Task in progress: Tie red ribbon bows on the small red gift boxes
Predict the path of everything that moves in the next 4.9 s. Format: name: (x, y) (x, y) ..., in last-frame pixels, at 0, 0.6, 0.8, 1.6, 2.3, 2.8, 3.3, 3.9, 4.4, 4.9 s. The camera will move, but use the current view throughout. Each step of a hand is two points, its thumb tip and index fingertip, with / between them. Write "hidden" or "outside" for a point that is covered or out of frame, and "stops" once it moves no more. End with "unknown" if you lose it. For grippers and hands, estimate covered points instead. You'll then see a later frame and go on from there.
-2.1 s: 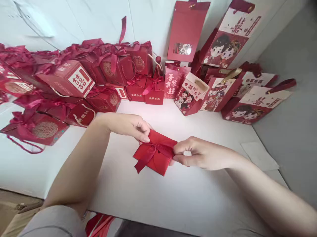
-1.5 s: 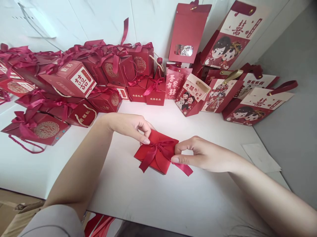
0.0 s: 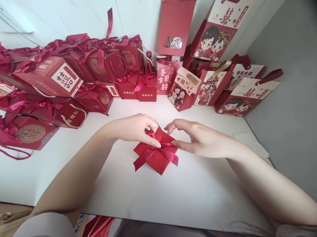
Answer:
small red gift box with ribbon bow: (156, 151) (157, 151) (158, 151) (159, 150) (159, 152) (158, 152) (160, 151) (161, 145) stops
left hand: (163, 145)/(147, 139) (161, 149)/(147, 138) (160, 149)/(146, 139) (160, 149)/(149, 140) (161, 150)/(155, 141) (161, 149)/(159, 142) (161, 150)/(156, 142) (163, 137)/(144, 135) (161, 136)/(144, 131) (162, 139)/(156, 136)
right hand: (175, 142)/(168, 136) (170, 138)/(173, 142) (169, 131)/(171, 136) (168, 137)/(170, 138) (170, 138)/(167, 138) (174, 142)/(165, 146) (177, 135)/(171, 140) (181, 127)/(176, 131) (170, 138)/(166, 130) (169, 136)/(155, 128)

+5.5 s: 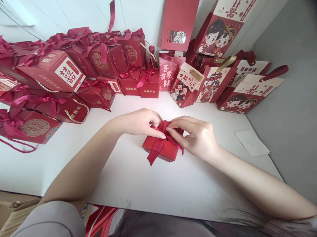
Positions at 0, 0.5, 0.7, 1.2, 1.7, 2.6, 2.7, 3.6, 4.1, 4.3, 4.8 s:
small red gift box with ribbon bow: (162, 142) (166, 142) (166, 142) (166, 135) (169, 134) (170, 133) (170, 133) (170, 136) stops
left hand: (167, 137)/(149, 129) (166, 133)/(153, 133) (160, 135)/(152, 132) (164, 116)/(161, 116) (168, 134)/(160, 130) (163, 130)/(161, 126) (166, 134)/(160, 129) (162, 136)/(159, 141) (159, 137)/(155, 138) (156, 137)/(152, 139) (158, 139)/(151, 140)
right hand: (172, 128)/(170, 133) (179, 129)/(172, 129) (172, 129)/(171, 131) (173, 128)/(184, 138) (176, 123)/(177, 132) (175, 124)/(177, 133) (175, 124)/(179, 133) (173, 125)/(173, 134) (173, 124)/(173, 134) (173, 126)/(180, 136) (173, 126)/(178, 136)

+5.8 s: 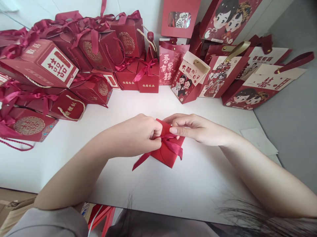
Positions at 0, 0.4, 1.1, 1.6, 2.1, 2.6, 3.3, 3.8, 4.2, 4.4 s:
small red gift box with ribbon bow: (166, 143) (166, 143) (166, 143) (166, 144) (166, 145) (163, 146) (163, 146) (161, 147) stops
left hand: (154, 143)/(147, 143) (152, 145)/(146, 145) (155, 145)/(146, 145) (151, 147)/(144, 145) (153, 154)/(134, 154) (166, 136)/(164, 136) (161, 141)/(160, 143) (153, 141)/(150, 138) (169, 142)/(143, 144) (168, 144)/(143, 144)
right hand: (169, 130)/(174, 140) (168, 129)/(171, 140) (169, 131)/(178, 138) (169, 132)/(178, 140) (169, 129)/(179, 140) (170, 134)/(177, 143) (170, 137)/(174, 142) (170, 138)/(181, 144) (169, 137)/(173, 146) (170, 141)/(179, 147)

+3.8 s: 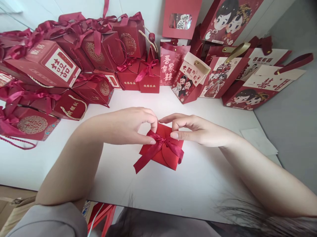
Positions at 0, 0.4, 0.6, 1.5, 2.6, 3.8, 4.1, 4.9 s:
small red gift box with ribbon bow: (162, 145) (163, 148) (163, 148) (162, 147) (167, 167) (169, 163) (171, 166) (165, 158)
left hand: (154, 140)/(151, 137) (169, 141)/(145, 143) (169, 143)/(145, 143) (165, 132)/(153, 142) (169, 148)/(157, 162) (173, 157)/(147, 161) (175, 159)/(148, 154) (157, 132)/(162, 134)
right hand: (171, 137)/(181, 143) (170, 136)/(174, 145) (171, 140)/(179, 146) (176, 142)/(179, 148) (182, 154)/(185, 168) (182, 158)/(196, 171) (185, 147)/(196, 167) (184, 179)/(176, 128)

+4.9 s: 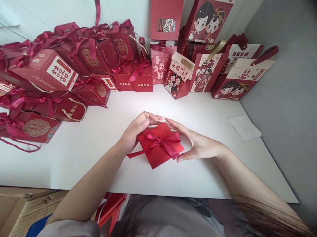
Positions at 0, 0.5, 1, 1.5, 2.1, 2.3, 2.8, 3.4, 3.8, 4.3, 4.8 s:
small red gift box with ribbon bow: (159, 144) (156, 127) (160, 121) (162, 123) (156, 112) (160, 108) (158, 106) (162, 106) (161, 106) (163, 105) (166, 107)
left hand: (150, 121)/(156, 124) (140, 129)/(149, 106) (160, 142)/(138, 101) (157, 140)/(145, 102) (140, 109)/(147, 101) (145, 107)/(148, 97) (143, 103)/(149, 97) (145, 107)/(146, 103) (151, 113)/(152, 101) (152, 113)/(153, 99) (159, 119)/(154, 101)
right hand: (177, 162)/(168, 119) (183, 121)/(177, 116) (165, 154)/(157, 132) (187, 123)/(180, 122) (169, 127)/(167, 104) (172, 116)/(170, 99) (169, 117)/(170, 97) (172, 120)/(181, 100) (172, 121)/(172, 104) (174, 120)/(176, 99) (168, 127)/(173, 107)

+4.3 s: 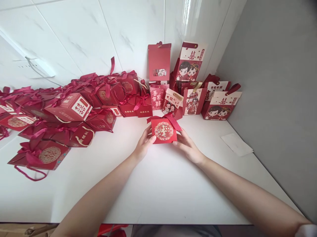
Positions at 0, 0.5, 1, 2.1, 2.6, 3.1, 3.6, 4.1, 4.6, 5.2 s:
small red gift box with ribbon bow: (163, 129) (166, 130) (161, 133) (160, 136) (164, 131) (149, 130) (142, 129) (159, 139) (157, 142) (161, 141)
left hand: (155, 136)/(155, 124) (162, 141)/(156, 125) (150, 133)/(158, 129) (148, 139)/(154, 128) (152, 133)/(153, 129) (135, 126)/(146, 123) (129, 126)/(141, 124) (152, 144)/(143, 119) (140, 130)/(141, 122) (153, 153)/(153, 124)
right hand: (174, 141)/(174, 123) (170, 148)/(172, 130) (168, 148)/(171, 127) (172, 152)/(172, 129) (170, 148)/(177, 127) (176, 145)/(178, 131) (175, 144)/(175, 132) (181, 137)/(174, 127) (187, 131)/(178, 131) (183, 134)/(177, 131)

